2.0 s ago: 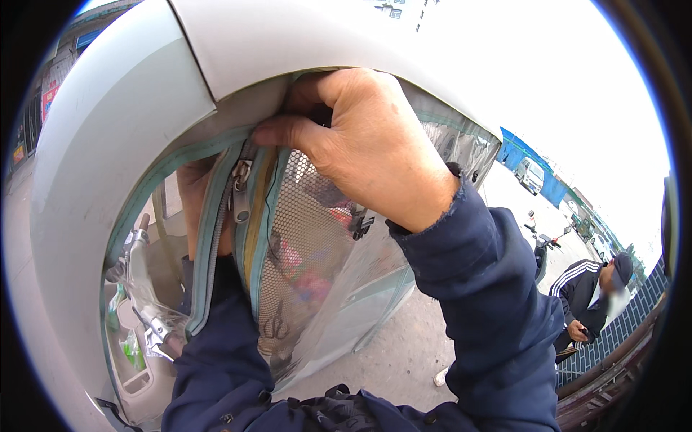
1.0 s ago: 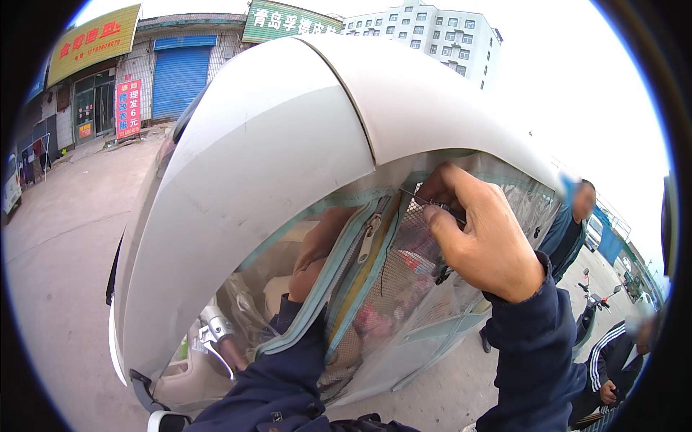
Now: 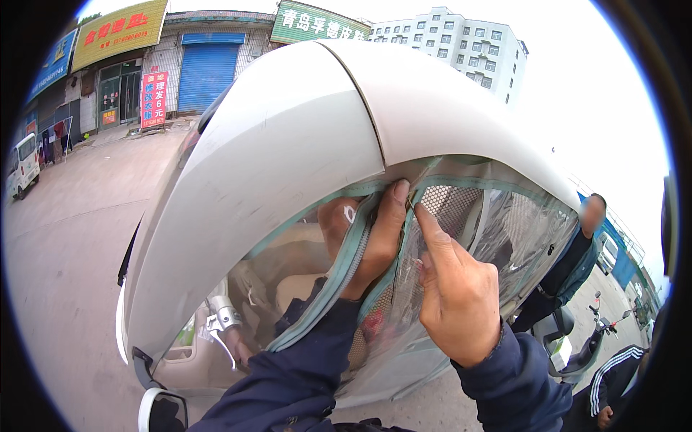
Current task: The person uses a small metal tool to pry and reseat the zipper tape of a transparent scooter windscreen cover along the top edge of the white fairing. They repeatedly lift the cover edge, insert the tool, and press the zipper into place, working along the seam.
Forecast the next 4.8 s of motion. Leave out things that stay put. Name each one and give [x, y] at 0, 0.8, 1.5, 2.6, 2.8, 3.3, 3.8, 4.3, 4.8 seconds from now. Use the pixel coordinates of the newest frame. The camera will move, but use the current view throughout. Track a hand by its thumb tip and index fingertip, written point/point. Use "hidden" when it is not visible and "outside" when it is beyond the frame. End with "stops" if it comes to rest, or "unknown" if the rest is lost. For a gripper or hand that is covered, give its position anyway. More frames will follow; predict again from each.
metal stitching awl: [424, 257] [458, 270] [452, 227] [471, 227] [475, 221] [468, 243] [464, 236] [463, 227] [483, 232]
clear zippered cover with teal trim: [373, 265] [369, 265] [370, 274] [374, 287] [378, 289] [376, 286] [376, 286] [370, 288] [363, 279]
black thread: hidden [428, 204] [416, 211] [415, 227] [421, 229] [424, 210] [420, 210] [420, 205] [431, 207]
left hand: [402, 189]/[395, 181] [396, 186]/[388, 187] [393, 196]/[391, 200] [409, 207]/[404, 225] [410, 210]/[408, 215] [415, 211]/[418, 212] [410, 208]/[411, 218] [408, 216]/[410, 212] [360, 248]/[382, 209]
right hand: [431, 258]/[426, 207] [461, 283]/[463, 241] [438, 228]/[434, 219] [427, 222]/[422, 229] [432, 222]/[433, 228] [437, 224]/[439, 212] [425, 229]/[429, 215] [429, 221]/[435, 221] [451, 215]/[460, 218]

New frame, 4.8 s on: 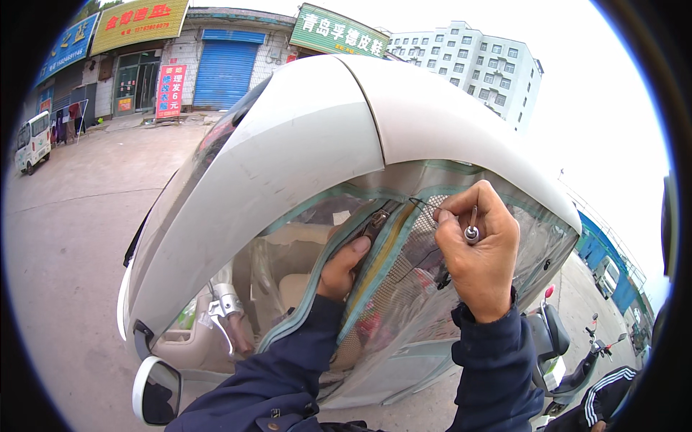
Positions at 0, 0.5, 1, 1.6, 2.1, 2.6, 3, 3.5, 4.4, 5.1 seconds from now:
metal stitching awl: [471, 232] [477, 227] [483, 233] [487, 229] [484, 220] [488, 220] [474, 221] [474, 207] [453, 235] [426, 226]
clear zippered cover with teal trim: [362, 270] [355, 265] [358, 264] [356, 260] [353, 257] [352, 255] [358, 252] [357, 248] [366, 263] [363, 265]
black thread: [426, 207] [420, 207] [426, 219] [422, 202] [417, 195] [416, 192] [408, 192] [403, 186] [411, 258] hidden
left hand: [361, 241]/[384, 209] [365, 217]/[364, 198] [312, 199]/[331, 185] [367, 179]/[366, 168] [352, 192]/[345, 181] [329, 190]/[345, 179] [324, 171]/[354, 152] [343, 198]/[340, 170] [369, 265]/[359, 193] [374, 211]/[377, 193]
right hand: [443, 215]/[452, 218] [438, 222]/[433, 202] [446, 225]/[438, 234] [480, 190]/[462, 211] [457, 185]/[444, 208] [470, 182]/[453, 198] [479, 178]/[460, 194] [455, 171]/[443, 176] [444, 243]/[453, 209] [434, 238]/[420, 208]

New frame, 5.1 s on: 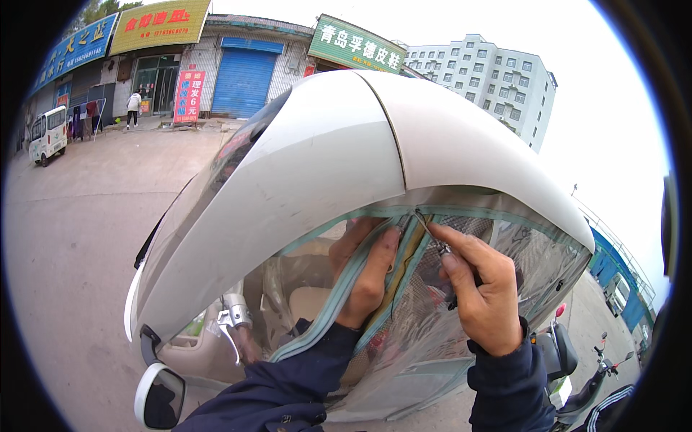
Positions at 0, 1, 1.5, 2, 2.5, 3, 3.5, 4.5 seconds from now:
metal stitching awl: [443, 249] [445, 232] [448, 219] [459, 210] [453, 205] hidden hidden hidden
left hand: [392, 233]/[395, 213] [390, 228]/[397, 203] [405, 226]/[405, 211] [426, 229]/[421, 204] [427, 223]/[421, 195] [428, 224]/[422, 197] [428, 223]/[422, 192] [434, 243]/[427, 207]
right hand: [451, 261]/[438, 231] [452, 238]/[428, 218] [456, 228]/[430, 209] [456, 223]/[441, 216] [459, 218]/[448, 205] [458, 214]/[448, 200] [460, 216]/[445, 202] [452, 218]/[438, 205]

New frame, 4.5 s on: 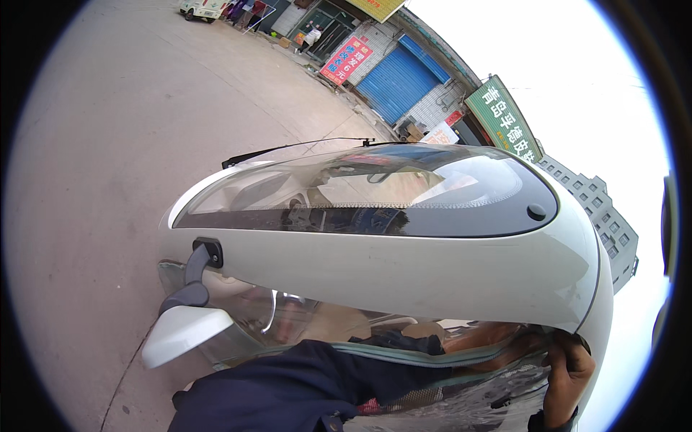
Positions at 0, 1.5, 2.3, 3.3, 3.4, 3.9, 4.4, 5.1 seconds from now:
metal stitching awl: hidden [559, 356] [558, 354] [557, 344] [555, 342] [549, 356] [544, 361] [532, 359]
clear zippered cover with teal trim: [454, 367] [487, 357] [494, 359] [482, 357] [479, 356] [486, 357] [492, 361] [493, 364]
left hand: [527, 358]/[540, 329] [492, 303]/[498, 287] [514, 291]/[528, 275] [517, 307]/[526, 292] [509, 311]/[517, 298] [505, 349]/[521, 323] [502, 379]/[515, 313] [537, 327]/[533, 317]
right hand: [554, 349]/[553, 335] [547, 350]/[550, 340] [549, 349]/[550, 336] [545, 332]/[548, 331] [543, 328]/[549, 334] [546, 351]/[546, 347] [539, 366]/[547, 345] [527, 371]/[536, 340]

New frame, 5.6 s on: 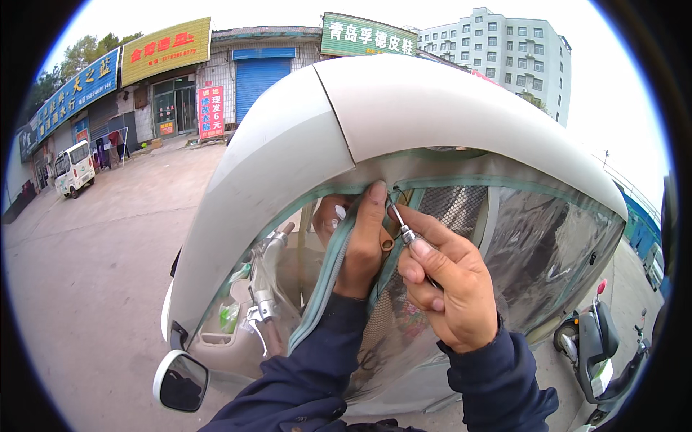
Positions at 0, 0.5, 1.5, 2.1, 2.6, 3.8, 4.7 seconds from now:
metal stitching awl: [409, 235] [411, 244] [471, 241] [422, 265] [417, 243] [417, 257] [403, 250]
black thread: [401, 197] [404, 200] [401, 210] [397, 185] stops
left hand: [375, 188]/[373, 197] [381, 188]/[379, 199] [369, 189]/[374, 193] [357, 223]/[365, 182] [356, 231]/[367, 186] [316, 214]/[323, 224] [370, 210]/[377, 197]
right hand: [419, 238]/[397, 210] [412, 259]/[408, 209] [423, 239]/[431, 233] [383, 261]/[398, 238] [379, 240]/[398, 228] [393, 223]/[399, 220] [393, 218]/[396, 211]

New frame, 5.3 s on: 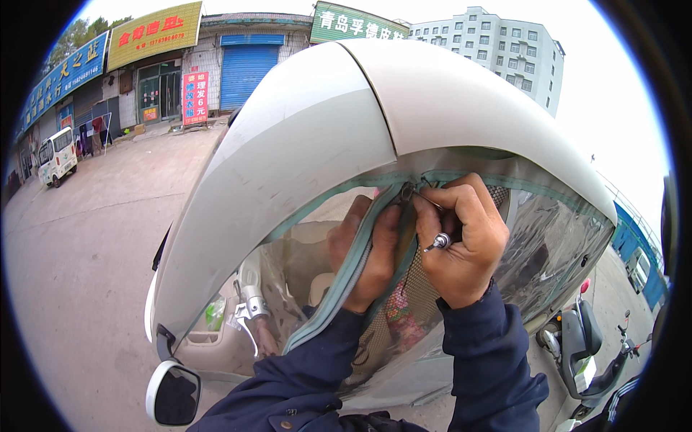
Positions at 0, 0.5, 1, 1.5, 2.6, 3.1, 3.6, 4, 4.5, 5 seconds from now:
metal stitching awl: [441, 241] [440, 235] [440, 237] [442, 232] [448, 238] [436, 249] [488, 239] [473, 188] [485, 181] [475, 194]
clear zippered cover with teal trim: [384, 257] [384, 259] [387, 259] [387, 258] [384, 258] [381, 267] [388, 265] [389, 268] [385, 271] [392, 265]
left hand: [395, 206]/[391, 210] [396, 205]/[393, 198] [395, 208]/[395, 199] [398, 208]/[395, 200] [393, 204]/[397, 197] [380, 220]/[388, 208] [397, 213]/[386, 183] [402, 209]/[402, 176] [401, 209]/[402, 178] [404, 206]/[408, 186]
right hand: [424, 203]/[433, 199] [418, 202]/[428, 198] [421, 201]/[432, 203] [423, 199]/[432, 200] [423, 205]/[426, 198] [416, 212]/[424, 211] [456, 194]/[456, 177] [445, 173]/[445, 144] [437, 179]/[446, 156] [432, 187]/[453, 155]

